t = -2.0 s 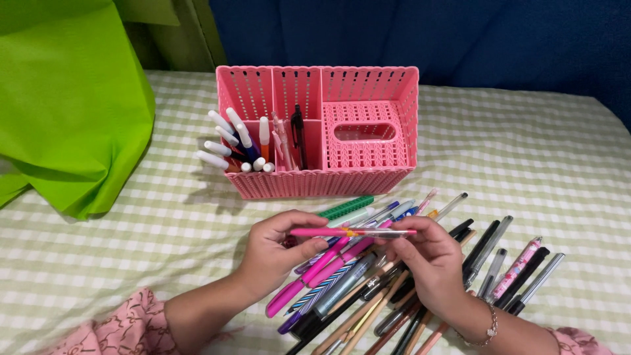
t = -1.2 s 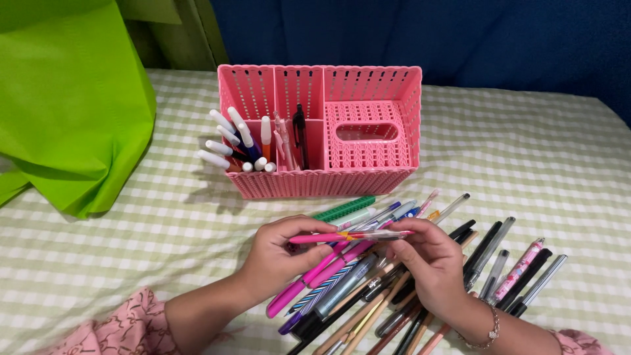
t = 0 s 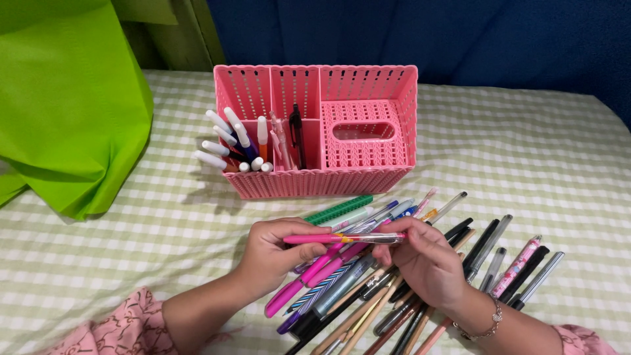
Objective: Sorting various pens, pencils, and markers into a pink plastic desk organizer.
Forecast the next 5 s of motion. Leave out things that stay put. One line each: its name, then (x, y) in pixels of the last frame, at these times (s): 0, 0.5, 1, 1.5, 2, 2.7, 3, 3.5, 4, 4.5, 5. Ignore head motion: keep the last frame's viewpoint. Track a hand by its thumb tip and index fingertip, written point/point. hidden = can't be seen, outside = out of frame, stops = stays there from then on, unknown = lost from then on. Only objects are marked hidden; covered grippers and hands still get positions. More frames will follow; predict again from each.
left hand: (322, 251)/(328, 232) (325, 255)/(329, 236) (320, 242)/(327, 232) (321, 245)/(328, 233) (319, 242)/(324, 228) (316, 240)/(319, 229) (314, 240)/(319, 228) (314, 240)/(319, 230) (312, 238)/(317, 229) stops
right hand: (416, 228)/(387, 231) (413, 227)/(386, 230) (414, 236)/(385, 235) (415, 243)/(390, 237) (412, 235)/(399, 239) (414, 242)/(400, 236) (414, 245)/(400, 239) (411, 248)/(400, 243) (410, 252)/(398, 250) (410, 249)/(399, 245) (411, 247)/(398, 245)

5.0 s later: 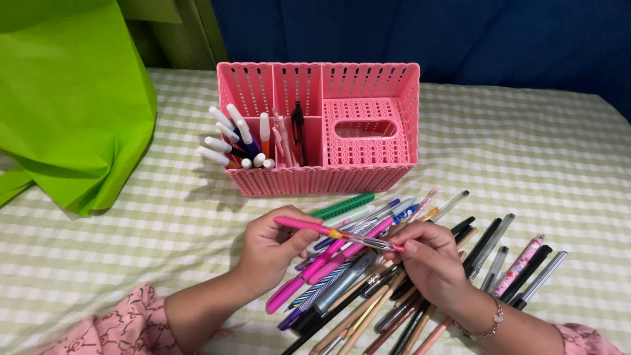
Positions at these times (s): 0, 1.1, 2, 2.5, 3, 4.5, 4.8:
pink pen with yellow band and clear barrel: (339, 235) (339, 237) (337, 235) (337, 239) (339, 237) (351, 221) (353, 221)
left hand: (312, 233)/(316, 224) (320, 246)/(319, 232) (319, 244)/(319, 231) (315, 242)/(316, 231) (321, 245)/(318, 235) (316, 231)/(321, 218) (320, 232)/(320, 213)
right hand: (411, 245)/(398, 243) (406, 235)/(395, 230) (406, 233)/(393, 227) (408, 250)/(396, 241) (407, 235)/(397, 228) (415, 217)/(399, 210) (417, 215)/(407, 205)

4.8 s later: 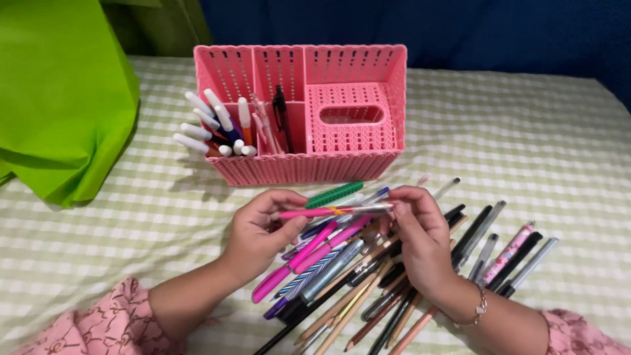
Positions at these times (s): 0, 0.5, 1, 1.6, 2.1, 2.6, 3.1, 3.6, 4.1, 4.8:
pink pen with yellow band and clear barrel: (335, 211) (343, 238) (344, 205) (340, 209) (327, 210) (327, 211) (331, 212) (333, 211) (330, 213) (337, 219)
left hand: (302, 222)/(303, 203) (308, 227)/(312, 217) (303, 219)/(303, 206) (300, 219)/(302, 204) (299, 220)/(300, 206) (301, 222)/(301, 210) (298, 221)/(302, 209) (301, 223)/(303, 205) (301, 222)/(306, 207) (306, 232)/(309, 216)
right hand: (400, 205)/(391, 195) (404, 199)/(385, 195) (393, 207)/(381, 192) (407, 211)/(389, 202) (387, 216)/(376, 203) (385, 215)/(375, 206) (380, 221)/(377, 197) (385, 216)/(372, 204) (394, 209)/(373, 197) (403, 206)/(378, 210)

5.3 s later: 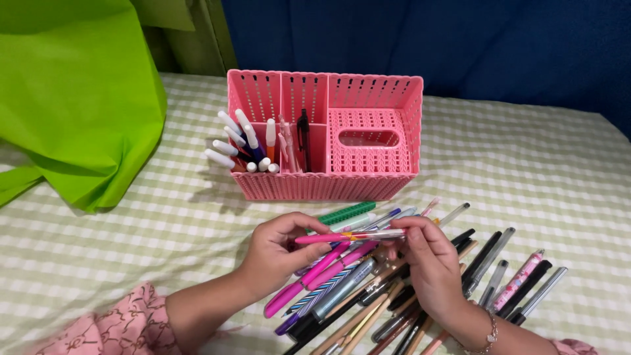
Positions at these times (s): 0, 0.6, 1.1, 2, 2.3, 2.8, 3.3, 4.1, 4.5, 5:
pink pen with yellow band and clear barrel: (351, 237) (353, 238) (354, 240) (347, 234) (334, 246) (332, 279) (346, 292) (346, 280) (339, 280) (340, 284)
left hand: (324, 249)/(325, 232) (322, 248)/(323, 235) (324, 252)/(325, 239) (316, 237)/(317, 218) (300, 212)/(309, 205) (323, 260)/(339, 237) (336, 297)/(346, 287) (339, 279)/(355, 257) (335, 282)/(341, 260) (338, 290)/(340, 275)
right hand: (416, 231)/(395, 225) (421, 230)/(401, 237) (417, 231)/(400, 240) (420, 231)/(389, 233) (389, 289)/(374, 261) (347, 330)/(332, 304) (349, 317)/(348, 311) (346, 327)/(340, 311) (344, 329)/(329, 310) (344, 329)/(328, 303)

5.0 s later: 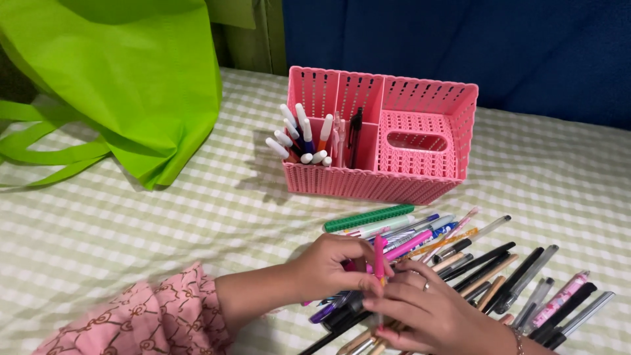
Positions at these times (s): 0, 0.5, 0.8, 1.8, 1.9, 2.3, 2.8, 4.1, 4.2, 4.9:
pink pen with yellow band and clear barrel: (381, 284) (382, 282) (381, 284) (378, 253) (382, 251) (385, 249) (384, 246) (393, 243) stops
left hand: (379, 290)/(380, 275) (377, 280)/(387, 272) (376, 286)/(377, 273) (363, 245)/(362, 234) (365, 249)/(363, 238) (368, 257)/(368, 234) (367, 253)/(375, 238) (364, 248)/(370, 233) (365, 253)/(372, 235) (367, 263)/(374, 239)
right hand: (380, 329)/(369, 301) (381, 332)/(374, 307) (382, 337)/(372, 305) (406, 296)/(404, 261) (415, 279)/(416, 250) (431, 262)/(424, 250) (439, 259)/(428, 243) (468, 248)/(431, 240) (467, 244)/(433, 240) (461, 240)/(437, 240)

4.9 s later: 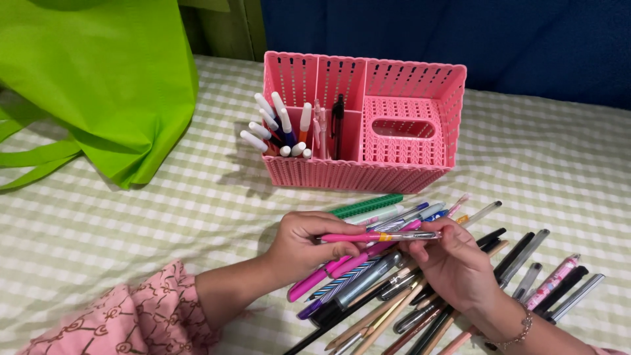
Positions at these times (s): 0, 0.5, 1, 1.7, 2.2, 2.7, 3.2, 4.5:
pink pen with yellow band and clear barrel: (381, 237) (381, 236) (389, 229) (392, 233) (392, 234) (389, 233) (395, 233) (384, 229)
left hand: (354, 255)/(361, 230) (353, 250)/(360, 228) (355, 248)/(363, 218) (356, 250)/(363, 231) (355, 244)/(361, 229) (354, 243)/(361, 229) (355, 249)/(361, 230) (348, 240)/(349, 222)
right hand: (452, 227)/(427, 228) (452, 231)/(425, 228) (457, 225)/(429, 219) (453, 220)/(432, 218) (460, 225)/(419, 218) (453, 222)/(422, 221) (455, 220)/(425, 219) (433, 232)/(422, 222)

